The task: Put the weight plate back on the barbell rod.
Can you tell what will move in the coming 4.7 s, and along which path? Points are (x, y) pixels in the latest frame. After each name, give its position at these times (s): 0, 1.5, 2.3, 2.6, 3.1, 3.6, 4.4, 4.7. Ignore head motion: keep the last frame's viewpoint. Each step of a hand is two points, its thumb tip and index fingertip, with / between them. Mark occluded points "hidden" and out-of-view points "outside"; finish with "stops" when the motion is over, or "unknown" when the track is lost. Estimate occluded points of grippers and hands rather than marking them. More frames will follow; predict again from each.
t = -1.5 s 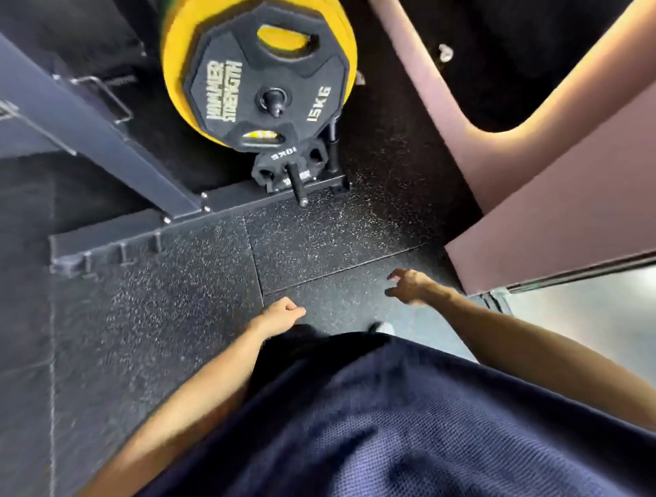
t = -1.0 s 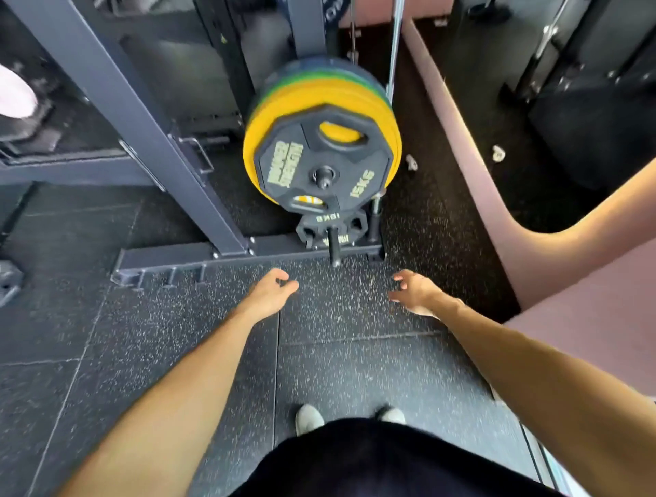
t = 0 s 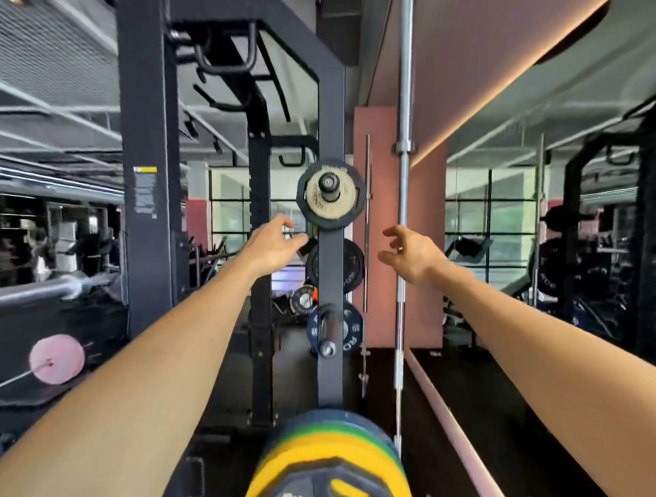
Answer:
small cream Rogue weight plate: (330, 192) (329, 193) (309, 198) (216, 199) outside outside outside outside
left hand: (306, 228)/(295, 222) (316, 187)/(313, 191) (284, 195)/(280, 193) (176, 194)/(169, 193) outside outside outside outside
right hand: (379, 249)/(384, 228) (344, 193)/(348, 197) (329, 202)/(337, 201) (233, 203)/(245, 202) outside/(9, 191) outside outside outside

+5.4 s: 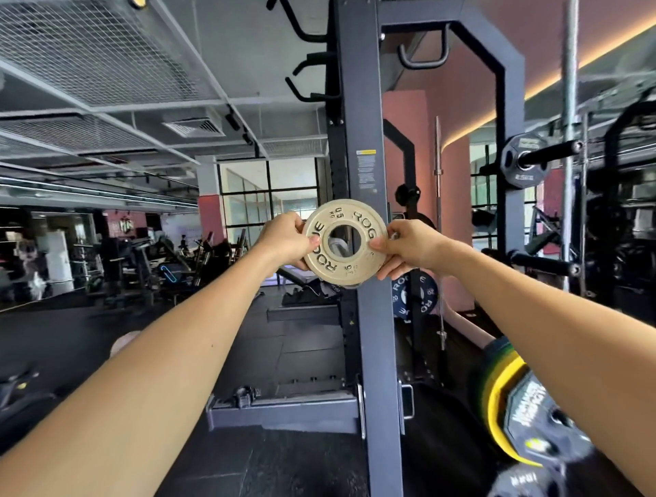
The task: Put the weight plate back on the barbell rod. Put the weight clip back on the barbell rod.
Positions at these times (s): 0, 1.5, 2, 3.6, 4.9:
small cream Rogue weight plate: (344, 242) (346, 265) (339, 257) (337, 252) (337, 252)
left hand: (315, 242)/(308, 237) (326, 263)/(322, 257) (322, 255)/(321, 251) (298, 303)/(288, 298) (224, 356)/(218, 352)
right hand: (369, 245)/(378, 247) (363, 267)/(370, 269) (353, 257)/(359, 260) (343, 294)/(345, 291) (254, 353)/(259, 347)

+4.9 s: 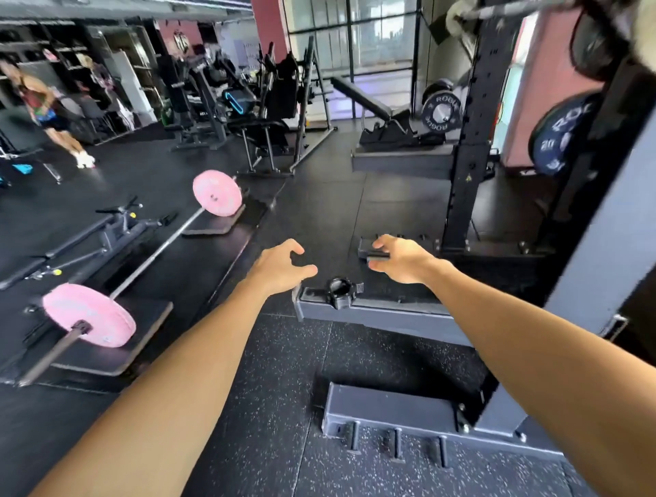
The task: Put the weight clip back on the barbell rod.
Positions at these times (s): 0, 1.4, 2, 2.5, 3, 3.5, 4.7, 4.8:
black barbell collar clip: (341, 293) (346, 302) (325, 335) (532, 360) hidden hidden hidden hidden
left hand: (317, 268)/(305, 254) (329, 315)/(337, 305) (303, 370)/(303, 355) (516, 468)/(497, 392) unknown
right hand: (369, 263)/(375, 248) (375, 292)/(362, 294) (414, 310)/(395, 299) outside unknown

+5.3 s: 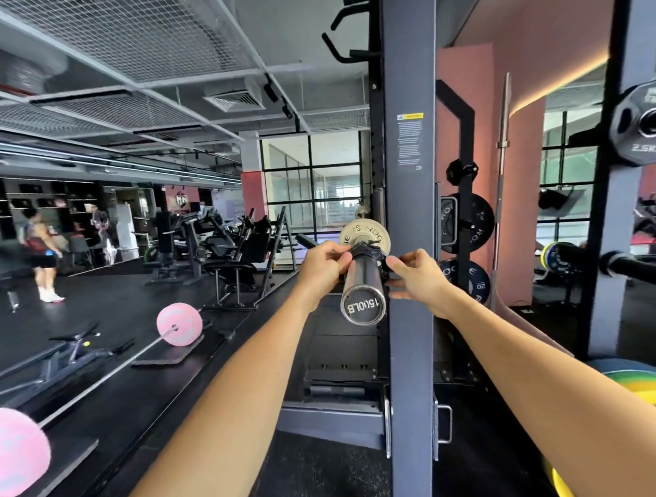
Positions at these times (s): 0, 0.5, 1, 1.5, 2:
black barbell collar clip: (365, 260) (366, 246) (366, 244) (366, 240) (363, 238)
left hand: (345, 256)/(349, 249) (349, 243)/(351, 239) (351, 240)/(352, 235) (352, 240)/(354, 236) (353, 234)/(355, 238)
right hand: (385, 254)/(395, 259) (380, 242)/(383, 249) (379, 239)/(385, 247) (373, 222)/(377, 217) (372, 230)/(365, 222)

